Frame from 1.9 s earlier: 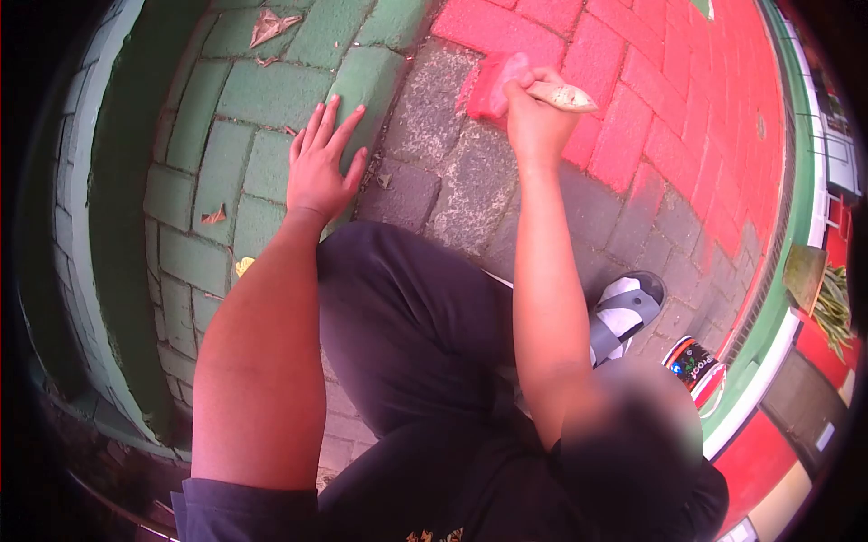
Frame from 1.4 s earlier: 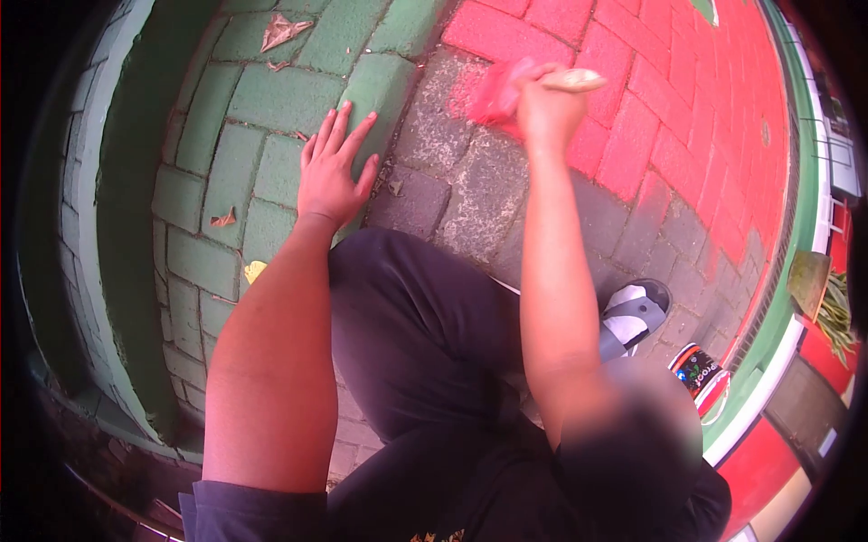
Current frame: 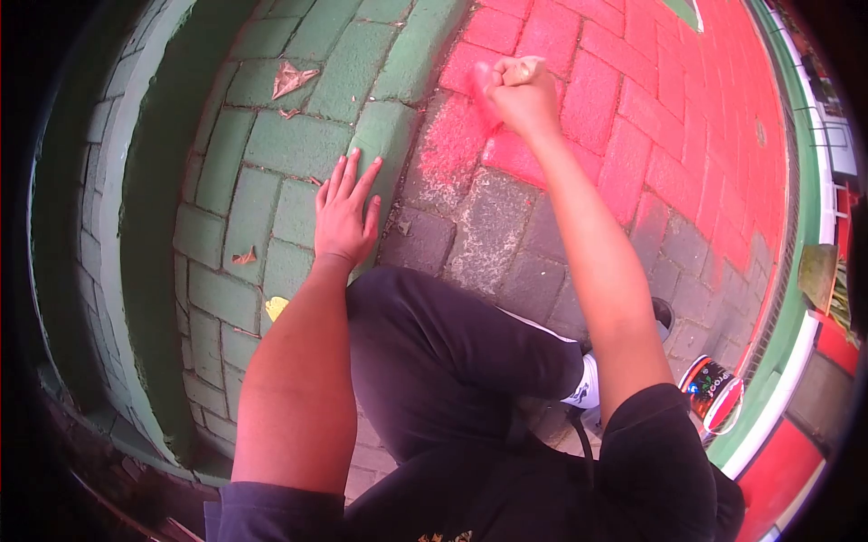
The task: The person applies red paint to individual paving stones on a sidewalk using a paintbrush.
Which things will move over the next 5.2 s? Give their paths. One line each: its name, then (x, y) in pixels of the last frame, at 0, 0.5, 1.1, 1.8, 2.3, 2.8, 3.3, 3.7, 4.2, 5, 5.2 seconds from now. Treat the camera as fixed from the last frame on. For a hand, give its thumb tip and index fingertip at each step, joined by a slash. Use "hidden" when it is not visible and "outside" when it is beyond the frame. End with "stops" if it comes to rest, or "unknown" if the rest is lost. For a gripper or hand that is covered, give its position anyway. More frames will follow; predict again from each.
wide paintbrush with pale handle: (499, 80) (506, 95) (500, 107) (455, 183) (541, 139) (623, 175) (630, 216) (658, 122) (630, 113) (670, 156) (618, 206)
right hand: (480, 81)/(487, 93) (490, 94)/(485, 101) (490, 110)/(493, 116) (446, 174)/(456, 185) (552, 138)/(552, 142) (628, 174)/(625, 168) (626, 203)/(630, 216) (652, 120)/(649, 131) (620, 117)/(626, 121) (659, 148)/(653, 147) (615, 201)/(614, 201)

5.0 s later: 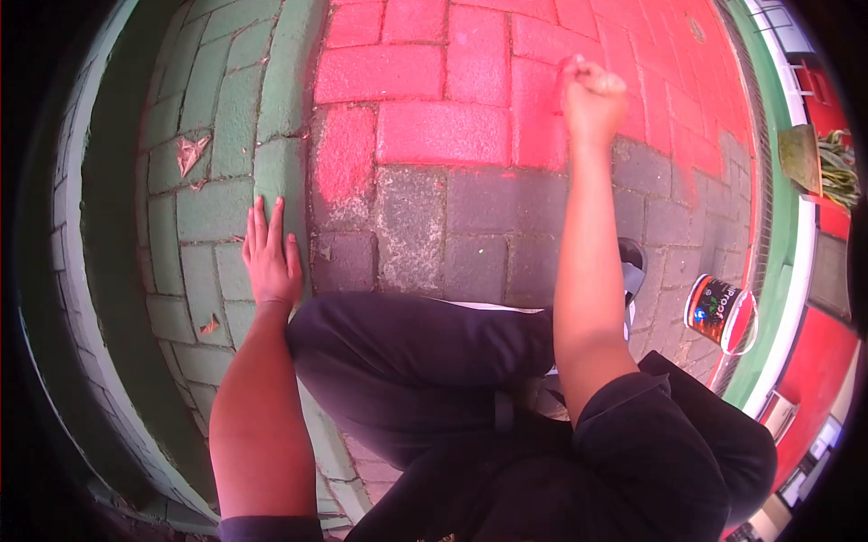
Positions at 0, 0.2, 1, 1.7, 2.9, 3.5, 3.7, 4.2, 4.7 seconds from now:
wide paintbrush with pale handle: (580, 79) (532, 156) (619, 143) (559, 113) (617, 201) (767, 242) (789, 304) (747, 325) (751, 324)
left hand: (287, 236)/(277, 199) (287, 236)/(278, 199) (289, 235)/(278, 198) (288, 234)/(278, 199) (296, 228)/(278, 198) (292, 235)/(281, 201) (289, 241)/(278, 207) (406, 278)/(396, 249) (475, 264)/(470, 241)
right hand: (564, 75)/(557, 76) (527, 151)/(525, 151) (600, 134)/(596, 142) (556, 119)/(558, 125) (624, 214)/(622, 211) (767, 243)/(770, 237) (788, 299)/(793, 297) (751, 321)/(753, 319) (758, 319)/(752, 319)

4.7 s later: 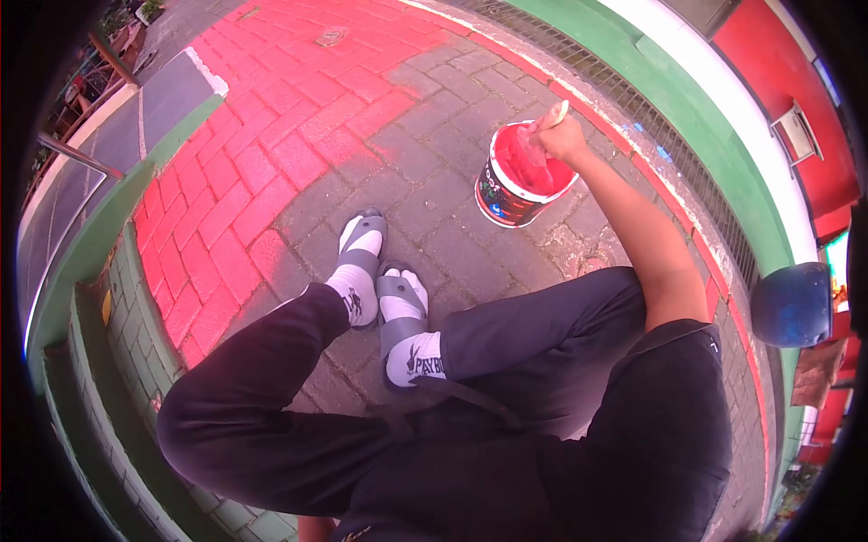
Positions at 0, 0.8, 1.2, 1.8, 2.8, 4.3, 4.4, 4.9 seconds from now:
wide paintbrush with pale handle: (538, 140) (517, 97) (492, 35) (536, 90) (577, 130) (525, 1) outside (445, 13)
red paint bucket with white handle: (522, 176) (522, 176) (522, 176) (522, 176) (545, 156) (499, 73) (499, 72) (493, 78)
left hand: (282, 365)/(274, 355) (280, 375)/(275, 367) (282, 367)/(279, 362) (252, 264)/(251, 269) (569, 102)/(568, 103) (494, 17)/(487, 24) (491, 17)/(487, 24) (474, 19)/(455, 30)
right hand: (535, 126)/(534, 135) (532, 93)/(526, 90) (503, 31)/(497, 31) (532, 82)/(534, 81) (580, 135)/(578, 135) outside outside (448, 15)/(450, 12)

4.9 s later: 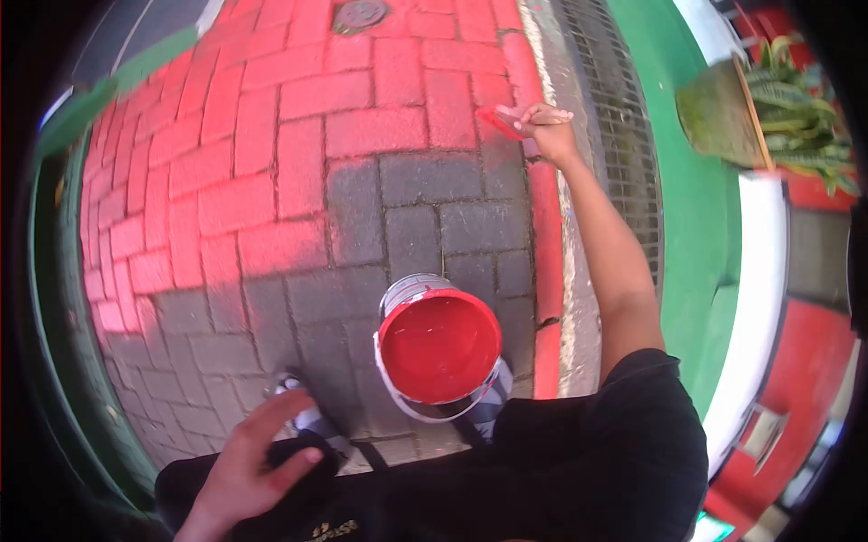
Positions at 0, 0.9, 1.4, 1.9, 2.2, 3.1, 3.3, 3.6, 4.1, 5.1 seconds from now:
wide paintbrush with pale handle: (518, 119) (517, 143) (515, 158) (532, 106) (526, 146) (537, 113) (535, 127) (541, 167) (526, 171) (527, 149)
left hand: (318, 457)/(305, 405) (359, 357)/(321, 332) (362, 358)/(322, 332) (362, 361)/(321, 332) (363, 365)/(322, 334) (359, 360)/(320, 332) (361, 360)/(321, 331) (361, 361)/(321, 331) (358, 360)/(321, 331) (329, 334)/(324, 324)
right hand: (520, 126)/(527, 126) (515, 146)/(531, 146) (515, 161)/(523, 169) (523, 104)/(531, 111) (518, 137)/(527, 141) (531, 113)/(541, 116) (530, 130)/(539, 135) (537, 165)/(547, 175) (522, 168)/(531, 175) (519, 146)/(532, 155)

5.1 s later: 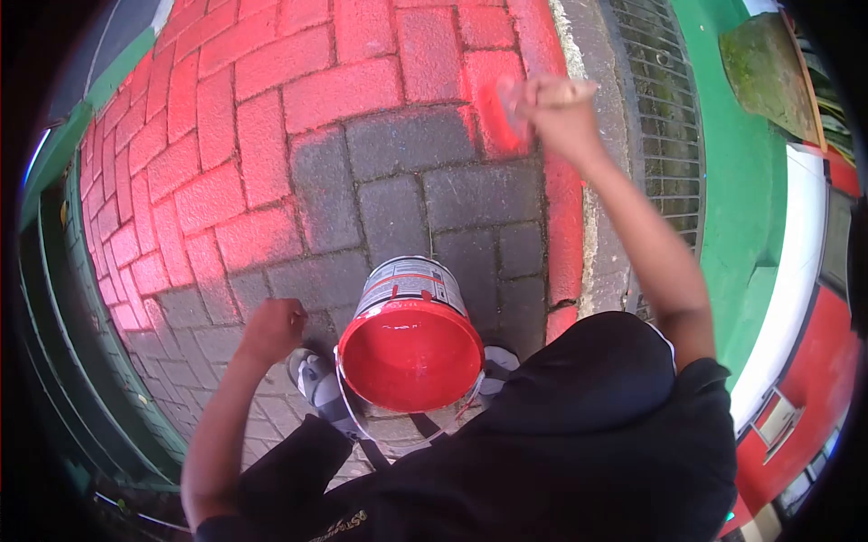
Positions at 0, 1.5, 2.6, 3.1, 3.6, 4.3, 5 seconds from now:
wide paintbrush with pale handle: (523, 100) (513, 102) (505, 32) (457, 107) (518, 133) (488, 141) (538, 135)
left hand: (304, 334)/(301, 321) (276, 346)/(277, 330) (321, 331)/(325, 323) (311, 336)/(316, 325) (317, 346)/(320, 327) (322, 341)/(324, 320) (322, 339)/(323, 317)
right hand: (511, 97)/(531, 109) (511, 97)/(518, 106) (485, 22)/(495, 36) (456, 99)/(461, 113) (514, 129)/(510, 137) (486, 137)/(502, 149) (528, 129)/(545, 133)

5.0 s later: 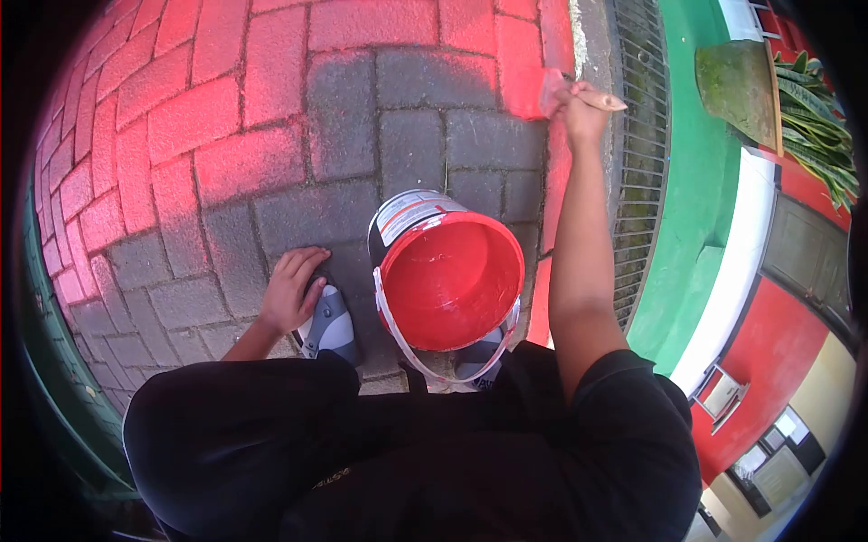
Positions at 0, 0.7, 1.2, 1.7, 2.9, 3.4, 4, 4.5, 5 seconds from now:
wide paintbrush with pale handle: (563, 93) (567, 78) (568, 81) (569, 44) (485, 78) (503, 78) (453, 288) (466, 280) (518, 234)
right hand: (554, 87)/(570, 93) (559, 75)/(568, 89) (567, 78)/(575, 88) (564, 44)/(568, 50) (490, 73)/(495, 79) (495, 76)/(523, 86) (483, 291)/(491, 291) (484, 290)/(505, 286) (528, 244)/(562, 220)

